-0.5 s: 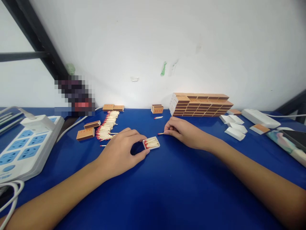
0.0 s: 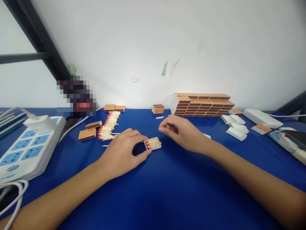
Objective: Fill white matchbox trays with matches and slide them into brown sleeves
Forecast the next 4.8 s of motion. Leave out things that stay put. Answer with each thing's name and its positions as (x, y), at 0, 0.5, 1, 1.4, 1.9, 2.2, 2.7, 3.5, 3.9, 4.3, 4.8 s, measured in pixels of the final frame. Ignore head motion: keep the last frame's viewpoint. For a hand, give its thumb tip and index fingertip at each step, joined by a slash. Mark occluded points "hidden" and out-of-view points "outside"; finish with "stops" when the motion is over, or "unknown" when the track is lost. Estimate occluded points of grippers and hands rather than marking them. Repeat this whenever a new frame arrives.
red-tipped match: (160, 118) (160, 118) (160, 120) (162, 124) hidden hidden hidden hidden hidden hidden hidden
right hand: (160, 129)/(160, 130) (163, 122)/(164, 124) (163, 120)/(163, 120) (163, 123)/(166, 126) (156, 139)/(156, 141) (160, 142)/(162, 143) (158, 143)/(161, 146) (161, 145)/(158, 144) (161, 143)/(159, 146) (162, 145)/(159, 147) (160, 143)/(154, 145)

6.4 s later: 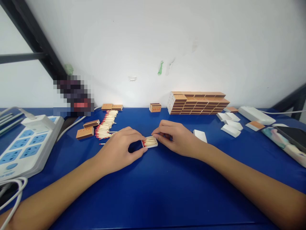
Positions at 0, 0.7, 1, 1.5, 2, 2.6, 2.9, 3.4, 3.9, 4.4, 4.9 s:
white matchbox tray: (150, 142) (146, 134) (122, 107) (117, 105) (117, 105) (131, 123) (139, 130) (120, 109) (121, 109) (119, 109) (133, 125)
red-tipped match: hidden hidden hidden (118, 133) (116, 134) (141, 123) hidden hidden hidden hidden hidden
red-tipped match: hidden hidden hidden hidden hidden hidden hidden hidden (114, 133) (119, 131) (134, 122)
left hand: (146, 148)/(147, 143) (143, 139)/(144, 130) (121, 113)/(118, 101) (116, 111)/(113, 100) (116, 112)/(113, 99) (128, 127)/(130, 113) (136, 135)/(137, 120) (118, 115)/(115, 101) (116, 114)/(115, 101) (115, 115)/(114, 101) (131, 129)/(132, 114)
right hand: (157, 137)/(152, 138) (157, 130)/(156, 132) (133, 141)/(130, 139) (123, 132)/(125, 133) (121, 134)/(123, 134) (146, 122)/(148, 124) (143, 126)/(144, 128) (121, 134)/(126, 133) (118, 131)/(120, 132) (124, 130)/(127, 133) (138, 121)/(139, 122)

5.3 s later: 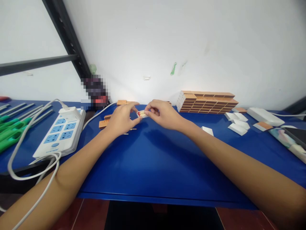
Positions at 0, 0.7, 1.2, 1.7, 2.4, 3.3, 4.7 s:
white matchbox tray: (142, 114) (137, 107) (137, 107) (153, 126) (161, 133) (160, 132) (156, 128)
brown matchbox sleeve: (166, 105) (166, 105) (166, 105) (166, 105) (166, 105) (166, 105) (170, 127)
red-tipped match: (126, 134) (126, 134) (121, 136) (160, 120) hidden hidden hidden
left hand: (142, 118)/(142, 106) (135, 111)/(133, 99) (134, 111)/(133, 99) (150, 129)/(152, 116) (158, 137)/(158, 132) (157, 136)/(158, 127) (155, 133)/(154, 128)
right hand: (147, 113)/(147, 116) (132, 129)/(134, 131) (126, 134)/(127, 134) (164, 121)/(165, 123) (165, 131)/(165, 133) (172, 116)/(170, 112) (169, 134)/(169, 127)

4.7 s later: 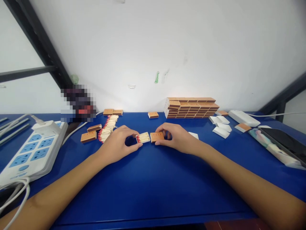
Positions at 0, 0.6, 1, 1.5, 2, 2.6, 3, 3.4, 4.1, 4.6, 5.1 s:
brown matchbox sleeve: (157, 137) (156, 135) (154, 136) (149, 155) (150, 155) (190, 102) (185, 102) stops
white matchbox tray: (194, 135) (194, 135) (194, 135) (194, 135) (194, 135) (194, 135) (194, 135) (194, 135) (194, 135) (194, 135) (182, 137)
left hand: (142, 144)/(141, 138) (143, 143)/(143, 136) (146, 145)/(146, 134) (148, 179)/(149, 145) (150, 176)/(150, 146) (143, 141)/(145, 136) (165, 114)/(155, 116) (178, 108)/(166, 110) (175, 108)/(164, 107) (150, 138)/(144, 139) (129, 131)/(122, 110)
right hand: (156, 144)/(157, 136) (154, 141)/(154, 132) (153, 145)/(152, 132) (149, 169)/(143, 150) (150, 172)/(142, 151) (188, 103)/(188, 98) (186, 105)/(184, 103) (189, 104)/(186, 103) (192, 104)/(192, 107) (184, 137)/(185, 134) (180, 140)/(182, 137)

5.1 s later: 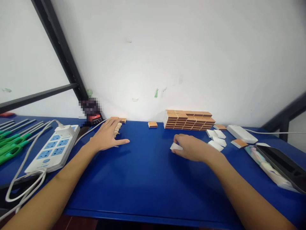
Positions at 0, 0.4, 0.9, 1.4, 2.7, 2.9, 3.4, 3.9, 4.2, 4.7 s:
white matchbox tray: (176, 148) (165, 148) (154, 154) (155, 164) (158, 167) (154, 166) (148, 159) (152, 164) (152, 162) (149, 154)
bunch of red-tipped matches: (110, 140) (110, 140) (110, 140) (107, 140) (142, 141) stops
left hand: (129, 138)/(125, 119) (127, 133)/(123, 125) (152, 161)/(151, 153) (152, 169)/(157, 151) (154, 174)/(155, 165) (149, 172)/(150, 164) (143, 166)/(143, 159) (146, 171)/(147, 163) (146, 169)/(147, 162) (144, 160)/(143, 157)
right hand: (174, 149)/(177, 147) (162, 151)/(162, 146) (154, 147)/(154, 146) (99, 149)/(109, 133) (139, 144)/(142, 135) (147, 135)/(151, 134) (155, 146)/(157, 148) (150, 146)/(150, 147) (150, 146)/(150, 147) (153, 144)/(154, 145)

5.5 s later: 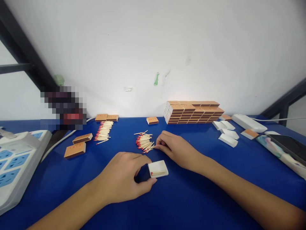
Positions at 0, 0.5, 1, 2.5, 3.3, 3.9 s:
white matchbox tray: (158, 169) (154, 161) (154, 160) (159, 169) stops
red-tipped match: (158, 173) (154, 165) (154, 163) hidden hidden hidden
left hand: (152, 178)/(151, 170) (149, 170)/(147, 163) (149, 168)/(147, 161) (153, 178)/(153, 167) stops
right hand: (156, 145)/(159, 148) (170, 135)/(171, 138) (163, 148)/(165, 150) (169, 141)/(166, 143) (170, 142)/(163, 145) (166, 147)/(167, 150)

